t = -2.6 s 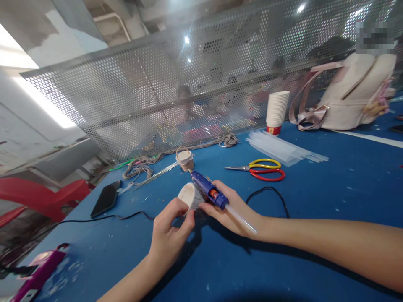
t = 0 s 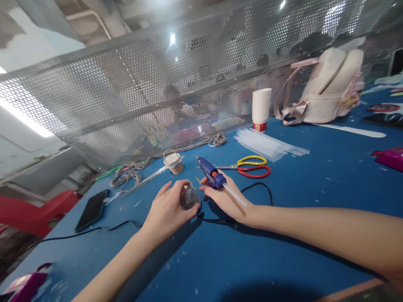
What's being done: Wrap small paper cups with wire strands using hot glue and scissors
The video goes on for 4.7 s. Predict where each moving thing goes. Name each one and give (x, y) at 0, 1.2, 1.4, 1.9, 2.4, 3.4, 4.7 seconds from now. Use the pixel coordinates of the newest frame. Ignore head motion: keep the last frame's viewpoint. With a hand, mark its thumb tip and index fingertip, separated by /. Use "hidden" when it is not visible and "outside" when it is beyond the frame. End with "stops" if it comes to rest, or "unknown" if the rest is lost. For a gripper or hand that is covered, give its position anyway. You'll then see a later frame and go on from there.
blue hot glue gun: (211, 173) (203, 191) (204, 191) (205, 188) (208, 186) (206, 182) (233, 187)
left hand: (194, 203)/(190, 187) (189, 202)/(192, 192) (189, 202)/(191, 192) (189, 202)/(191, 192) (188, 204)/(191, 190) (187, 202)/(189, 190) (163, 210)/(164, 214)
right hand: (205, 189)/(204, 182) (202, 207)/(196, 193) (203, 207)/(197, 194) (203, 206)/(199, 193) (204, 204)/(199, 191) (203, 199)/(198, 185) (229, 198)/(224, 194)

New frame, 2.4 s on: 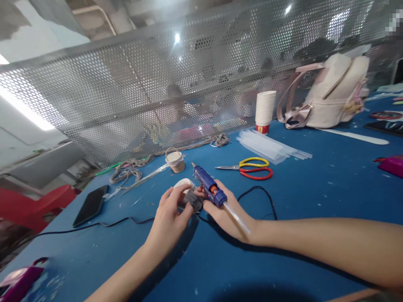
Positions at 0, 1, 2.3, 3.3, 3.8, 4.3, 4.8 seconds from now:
small paper cup wrapped in gray cord: (190, 195) (191, 195) (186, 191) (190, 192) (194, 193) (183, 186) (176, 183)
blue hot glue gun: (210, 185) (208, 180) (231, 184) (234, 178) (210, 178) (218, 174) (209, 195)
left hand: (189, 203)/(192, 188) (188, 201)/(191, 189) (164, 208)/(164, 212) (187, 197)/(187, 185) (189, 201)/(192, 189) (179, 194)/(174, 181) (166, 190)/(168, 178)
right hand: (205, 203)/(200, 190) (205, 199)/(200, 184) (230, 198)/(226, 194) (227, 194)/(226, 189) (205, 194)/(206, 187) (215, 188)/(216, 183) (226, 196)/(217, 195)

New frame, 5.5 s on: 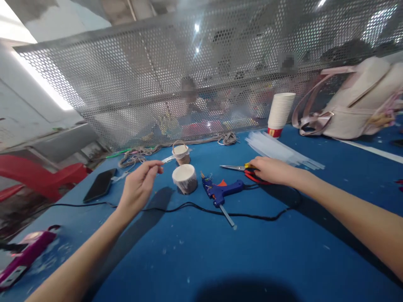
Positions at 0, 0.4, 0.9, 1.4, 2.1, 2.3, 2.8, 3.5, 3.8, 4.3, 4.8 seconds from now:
small paper cup wrapped in gray cord: (185, 179) (185, 179) (186, 180) (170, 185) (160, 188) (161, 203) (157, 211) (157, 193) (157, 192) (163, 189) (163, 189)
scissors with red and yellow handles: (249, 169) (244, 166) (253, 150) (247, 171) (240, 181) (230, 183) (169, 210) (226, 163) (236, 171) (237, 167) (235, 163)
left hand: (156, 167)/(163, 167) (145, 184)/(152, 180) (175, 184)/(181, 183) (153, 185)/(154, 186) (142, 200)/(142, 201) (143, 206)/(139, 210) (149, 211)/(141, 213) (147, 193)/(150, 189) (156, 188)/(159, 184) (134, 175)/(137, 185) (137, 192)/(135, 199)
right hand: (258, 170)/(251, 171) (260, 168)/(249, 162) (243, 154)/(248, 143) (236, 170)/(237, 164) (228, 181)/(228, 172) (212, 193)/(214, 171) (166, 222)/(164, 183) (222, 168)/(220, 158) (235, 172)/(232, 165) (235, 169)/(235, 162) (231, 165)/(230, 161)

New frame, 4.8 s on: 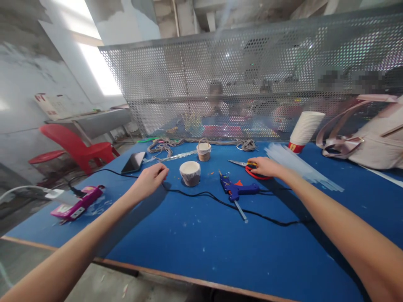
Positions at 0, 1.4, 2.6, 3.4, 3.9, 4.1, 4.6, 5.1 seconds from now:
small paper cup wrapped in gray cord: (190, 174) (195, 175) (200, 172) (203, 182) (199, 177) (200, 178) (202, 178) (204, 178)
blue hot glue gun: (232, 189) (230, 178) (214, 173) (212, 180) (232, 174) (237, 179) (228, 191) (226, 192)
left hand: (168, 171)/(166, 177) (181, 174)/(191, 168) (195, 184)/(195, 174) (195, 184)/(195, 174) (188, 182)/(190, 174) (190, 182)/(191, 176) (192, 186)/(194, 180) (193, 187)/(196, 181)
right hand: (247, 168)/(246, 164) (233, 193)/(231, 184) (206, 183)/(211, 178) (209, 189)/(212, 184) (227, 183)/(230, 181) (229, 186)/(230, 186) (221, 201)/(224, 204) (219, 202)/(223, 204)

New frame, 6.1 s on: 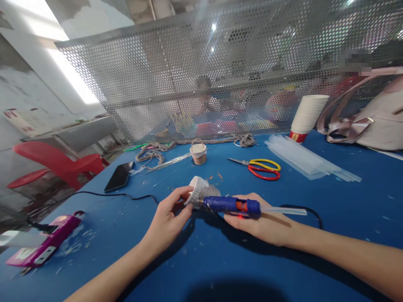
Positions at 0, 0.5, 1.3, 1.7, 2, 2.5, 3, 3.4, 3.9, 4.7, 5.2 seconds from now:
blue hot glue gun: (231, 206) (230, 210) (231, 205) (231, 205) (232, 209) (231, 209) (233, 209) (238, 208) (231, 210) (230, 213) (229, 214)
left hand: (192, 204)/(197, 193) (192, 203)/(197, 193) (193, 201)/(198, 190) (192, 200)/(197, 190) (192, 200)/(196, 189) (191, 201)/(196, 188) (191, 196)/(193, 188) (191, 195)/(192, 188) (192, 198)/(194, 188) stops
right hand: (224, 220)/(231, 221) (226, 220)/(236, 225) (227, 219)/(235, 222) (227, 218)/(237, 222) (228, 218)/(238, 224) (229, 219)/(239, 224) (230, 219)/(238, 223) (231, 218)/(241, 220) (227, 221)/(234, 224) (226, 221)/(235, 227) (227, 224)/(233, 228)

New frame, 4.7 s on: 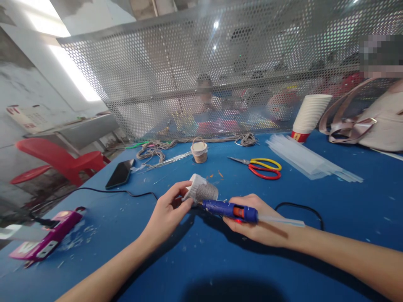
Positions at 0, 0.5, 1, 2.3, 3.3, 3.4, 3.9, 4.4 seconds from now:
small paper cup wrapped in gray cord: (201, 190) (201, 190) (201, 190) (199, 189) (189, 182) (189, 182) (190, 186) (193, 189)
blue hot glue gun: (230, 211) (229, 212) (229, 218) (234, 218) (229, 177) (229, 184) (228, 169) (227, 173)
left hand: (193, 197)/(196, 188) (193, 197)/(196, 188) (194, 198)/(196, 188) (192, 199)/(193, 187) (184, 188)/(185, 186) (184, 187)/(184, 187) (185, 189)/(185, 191) (188, 191)/(189, 192)
right hand: (226, 219)/(235, 225) (226, 222)/(232, 226) (231, 226)/(235, 227) (232, 227)/(236, 228) (234, 188)/(231, 181) (240, 190)/(234, 185) (235, 178)/(227, 179) (242, 182)/(241, 179)

